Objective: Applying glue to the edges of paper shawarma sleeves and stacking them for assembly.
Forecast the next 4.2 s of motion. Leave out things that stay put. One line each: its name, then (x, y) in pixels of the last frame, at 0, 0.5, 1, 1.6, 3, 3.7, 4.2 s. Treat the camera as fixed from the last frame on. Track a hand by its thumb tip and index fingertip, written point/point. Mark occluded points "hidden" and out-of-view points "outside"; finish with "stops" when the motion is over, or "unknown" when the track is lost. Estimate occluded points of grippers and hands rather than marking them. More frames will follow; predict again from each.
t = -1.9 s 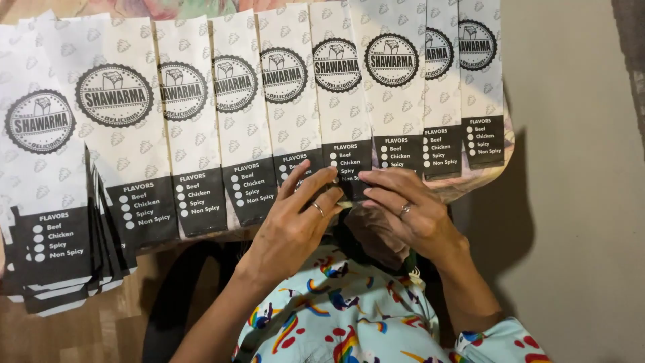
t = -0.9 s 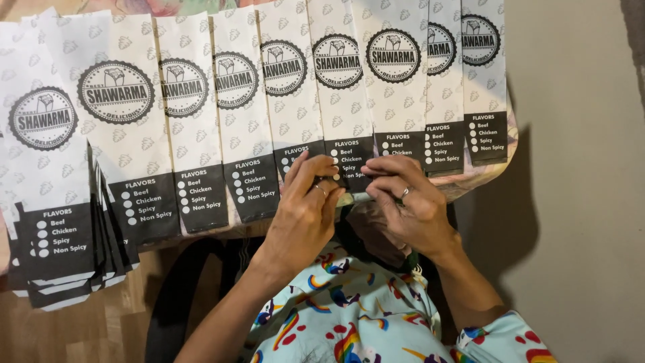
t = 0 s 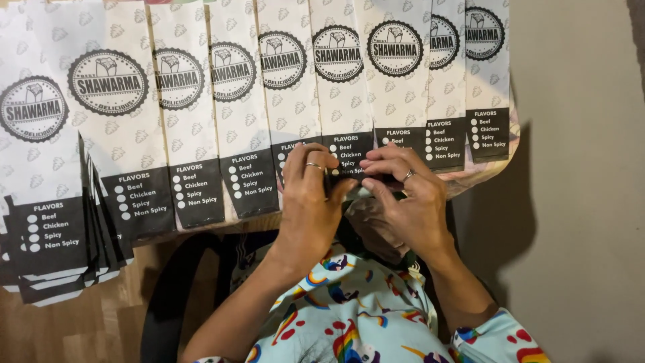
pinkish-beige cloth rag: (377, 230) (377, 230) (391, 227) (392, 222) hidden hidden hidden
left hand: (353, 182)/(334, 169) (329, 182)/(334, 177) (380, 246)/(377, 216) (375, 221)/(377, 213) (289, 207)/(287, 197) (288, 208)/(285, 205) (287, 193)/(282, 199)
right hand: (360, 177)/(365, 171) (358, 173)/(365, 170) (402, 216)/(410, 214) (400, 234)/(404, 229) (315, 195)/(318, 197) (321, 204)/(315, 204) (312, 190)/(319, 193)

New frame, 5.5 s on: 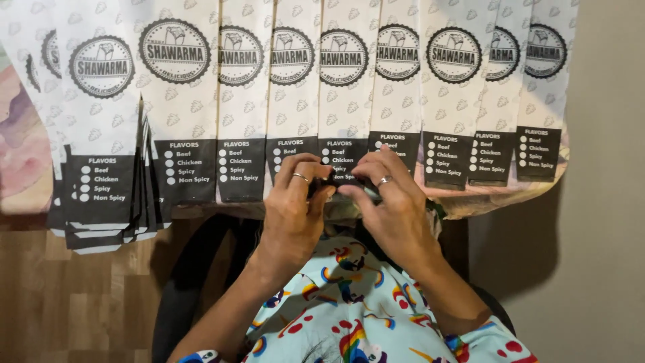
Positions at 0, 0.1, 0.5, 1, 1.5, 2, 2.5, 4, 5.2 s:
left hand: (331, 183)/(326, 174) (326, 182)/(327, 175) (283, 199)/(283, 186) (271, 196)/(273, 189) (270, 189)/(272, 192) (276, 181)/(269, 179) (279, 179)/(270, 175) (224, 196)/(221, 184) (227, 182)/(207, 176)
right hand: (343, 181)/(355, 173) (349, 181)/(356, 175) (325, 196)/(323, 186) (301, 197)/(301, 194) (303, 187)/(310, 193) (300, 185)/(301, 181) (301, 182)/(299, 182) (249, 196)/(250, 193) (246, 187)/(253, 182)

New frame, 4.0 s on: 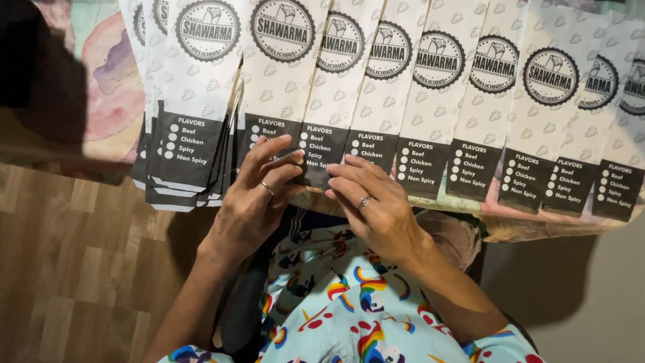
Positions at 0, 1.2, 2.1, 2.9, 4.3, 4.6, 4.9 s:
left hand: (300, 181)/(299, 169) (304, 168)/(289, 159) (292, 168)/(295, 157) (251, 187)/(249, 166) (251, 171)/(251, 172) (253, 168)/(245, 162) (250, 168)/(241, 156)
right hand: (326, 185)/(328, 183) (317, 176)/(327, 172) (316, 177)/(327, 171) (274, 189)/(273, 178) (284, 174)/(287, 182) (283, 173)/(289, 182) (278, 193)/(277, 179)

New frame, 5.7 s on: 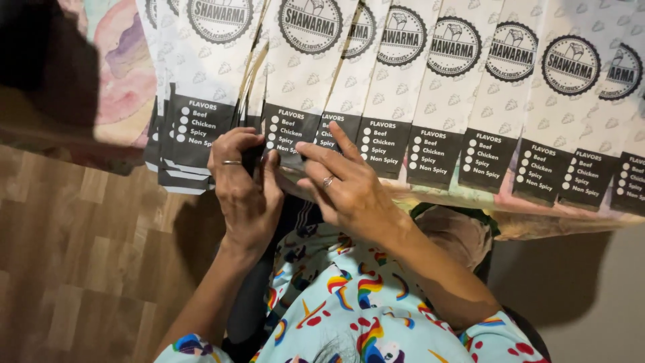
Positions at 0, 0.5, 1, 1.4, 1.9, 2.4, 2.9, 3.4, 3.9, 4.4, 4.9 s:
batch of white and black paper shawarma sleeves: (478, 90) (478, 90) (478, 90) (478, 90) (478, 90) (489, 93) (522, 95) (526, 100) (530, 93) (538, 89) (550, 87)
left hand: (265, 149)/(258, 142) (288, 152)/(262, 138) (284, 150)/(266, 137) (242, 155)/(260, 134) (260, 136)/(264, 119) (398, 128)/(343, 76) (452, 109)/(404, 58) (484, 130)/(444, 68) (506, 118)/(472, 50) (520, 112)/(487, 53) (569, 103)/(520, 54)
right hand: (299, 180)/(305, 173) (318, 176)/(307, 169) (304, 170)/(307, 166) (302, 166)/(309, 167) (314, 168)/(316, 171) (616, 149)/outside (598, 121)/outside (595, 118)/outside (572, 110)/(631, 87) (546, 95)/(630, 54) (545, 96)/(624, 54)

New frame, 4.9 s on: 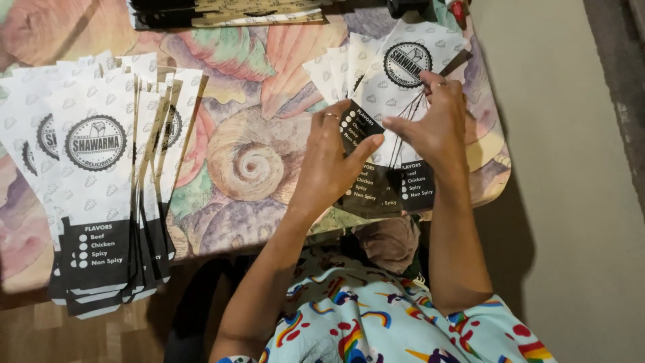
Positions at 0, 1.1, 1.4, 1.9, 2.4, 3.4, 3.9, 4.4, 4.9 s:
batch of white and black paper shawarma sleeves: (388, 116) (390, 127) (384, 121) (361, 118) (356, 143) (390, 178) (405, 188) (341, 125) (304, 118)
left hand: (382, 138)/(343, 107) (393, 150)/(353, 123) (380, 152)/(344, 119) (361, 128)/(319, 111) (356, 120)/(361, 142) (384, 152)/(395, 158) (391, 157)/(388, 166) (328, 122)/(286, 111) (280, 131)/(293, 107)
right hand: (387, 124)/(427, 78) (384, 125)/(422, 115) (362, 140)/(390, 107) (379, 138)/(380, 99) (358, 152)/(352, 123) (389, 140)/(384, 139) (396, 145)/(387, 146) (364, 178)/(368, 103) (341, 134)/(351, 133)

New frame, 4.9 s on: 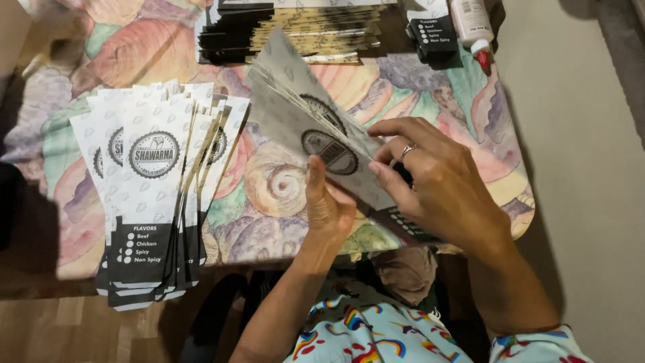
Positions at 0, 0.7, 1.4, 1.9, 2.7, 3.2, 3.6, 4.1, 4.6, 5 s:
batch of white and black paper shawarma sleeves: (338, 149) (352, 160) (393, 177) (380, 174) (374, 173) (374, 172) (371, 169) (377, 176) (381, 181) (463, 301)
left hand: (317, 159)/(327, 138) (311, 155)/(287, 152) (342, 187)/(296, 136) (337, 179)/(302, 126) (336, 175)/(305, 127) (331, 175)/(306, 127) (330, 172)/(308, 131) (342, 177)/(314, 135) (335, 183)/(317, 152) (483, 347)/(451, 255)
right hand: (372, 165)/(382, 165) (414, 175)/(450, 156) (490, 158)/(493, 158) (506, 166)/(488, 128) (474, 162)/(475, 162) (476, 160)/(477, 157) (460, 194)/(463, 151) (452, 188)/(463, 153) (467, 185)/(481, 174) (490, 272)/(531, 236)

